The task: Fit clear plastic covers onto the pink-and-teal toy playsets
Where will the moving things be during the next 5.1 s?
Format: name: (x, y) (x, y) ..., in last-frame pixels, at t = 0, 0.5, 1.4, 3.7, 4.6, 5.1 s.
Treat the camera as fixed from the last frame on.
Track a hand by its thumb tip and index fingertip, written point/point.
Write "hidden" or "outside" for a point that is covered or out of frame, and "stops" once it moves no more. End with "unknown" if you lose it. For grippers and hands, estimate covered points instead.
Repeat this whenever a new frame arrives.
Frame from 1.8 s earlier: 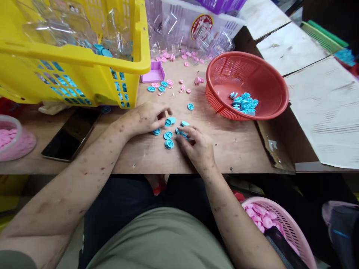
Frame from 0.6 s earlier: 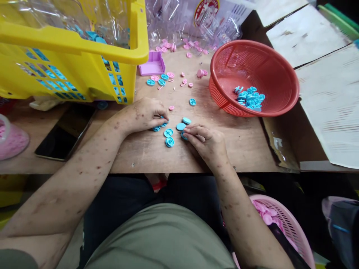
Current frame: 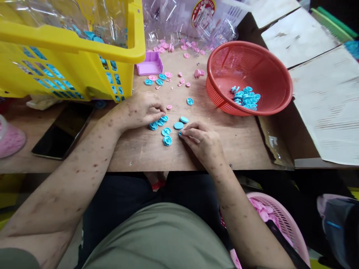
left hand: (164, 114)/(164, 115) (148, 128)/(154, 126) (141, 134)/(143, 134) (151, 142)/(144, 147) (170, 117)/(176, 120) (175, 117)/(180, 113)
right hand: (182, 133)/(180, 137) (183, 136)/(180, 132) (168, 145)/(160, 144) (74, 58)/(69, 57) (181, 112)/(177, 109) (188, 116)/(177, 98)

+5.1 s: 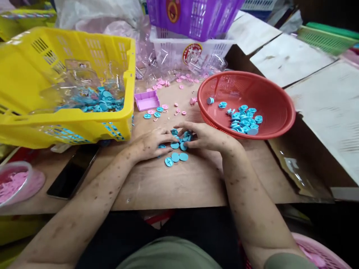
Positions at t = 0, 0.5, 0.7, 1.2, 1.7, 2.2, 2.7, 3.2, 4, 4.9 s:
left hand: (171, 148)/(176, 143) (165, 142)/(168, 141) (163, 135)/(163, 136) (170, 141)/(173, 139) (168, 149)/(167, 149) (169, 140)/(175, 134) (164, 128)/(169, 126) stops
right hand: (184, 145)/(172, 129) (184, 142)/(179, 139) (177, 133)/(171, 130) (177, 129)/(173, 129) (182, 141)/(177, 140) (183, 133)/(179, 133) (174, 132)/(173, 127) (174, 130)/(174, 126) (172, 135)/(170, 132) (172, 139)/(170, 136)

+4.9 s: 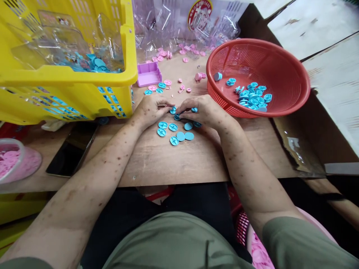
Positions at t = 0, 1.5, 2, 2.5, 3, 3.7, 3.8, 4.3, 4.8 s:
left hand: (169, 108)/(173, 107) (172, 109)/(176, 108) (173, 109)/(175, 109) (166, 111)/(176, 111) (167, 110)/(178, 110) (178, 113)/(181, 110) (182, 120)/(186, 117) (185, 129)/(190, 127) (182, 121)/(184, 119)
right hand: (177, 117)/(174, 115) (190, 115)/(185, 112) (183, 114)/(180, 108) (174, 129)/(168, 124) (174, 130)/(169, 126) (197, 100)/(193, 101) (196, 109)/(193, 108) (194, 111)/(189, 112) (198, 115)/(196, 110)

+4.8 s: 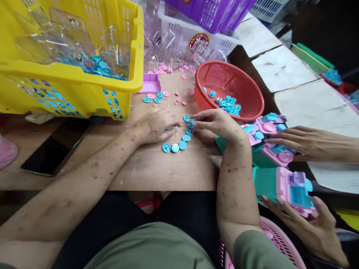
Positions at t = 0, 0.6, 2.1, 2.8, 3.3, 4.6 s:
left hand: (175, 131)/(178, 129) (167, 122)/(167, 122) (173, 121)/(175, 117) (168, 119)/(171, 117) (172, 120)/(177, 115) (176, 146)/(178, 145)
right hand: (190, 126)/(189, 122) (190, 130)/(190, 131) (174, 123)/(171, 118) (181, 103)/(185, 111) (174, 111)/(174, 117) (182, 140)/(180, 138)

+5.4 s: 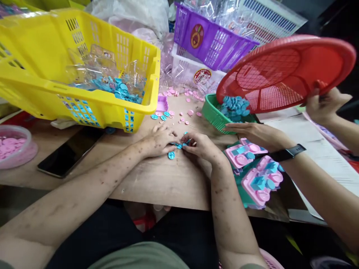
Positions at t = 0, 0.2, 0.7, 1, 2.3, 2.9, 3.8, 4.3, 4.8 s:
pink-and-teal toy playset: (239, 157) (239, 157) (239, 157) (239, 157) (239, 157) (239, 157) (187, 171) (189, 166) (193, 159)
left hand: (175, 148)/(179, 145) (175, 152)/(177, 151) (170, 135)/(170, 136) (167, 141)/(170, 141) (173, 130)/(172, 131) (172, 144)/(176, 137) (185, 181)/(195, 151) (186, 185)/(198, 150) (187, 181)/(198, 153)
right hand: (183, 147)/(181, 143) (183, 148)/(180, 145) (190, 139)/(187, 135) (187, 140)/(185, 136) (160, 152)/(164, 132) (201, 132)/(200, 128) (197, 140)/(192, 137) (183, 92)/(185, 80) (172, 89)/(172, 80)

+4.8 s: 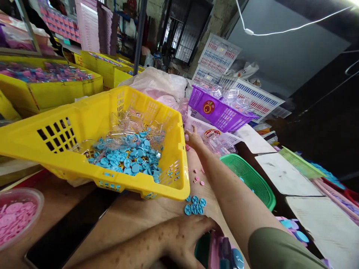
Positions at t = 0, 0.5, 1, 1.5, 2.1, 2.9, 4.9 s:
pink-and-teal toy playset: (220, 253) outside outside outside outside (219, 264) hidden
clear plastic cover: hidden (198, 155) (240, 220) (233, 251) outside outside outside
left hand: outside/(222, 239) outside/(222, 238) outside/(215, 192) outside/(234, 222) outside/(220, 236) outside/(219, 233) unknown
right hand: (185, 142)/(185, 134) (203, 153)/(203, 151) (242, 200)/(235, 191) outside/(240, 211) outside/(259, 235) (228, 265)/(224, 235) (225, 258)/(218, 228)

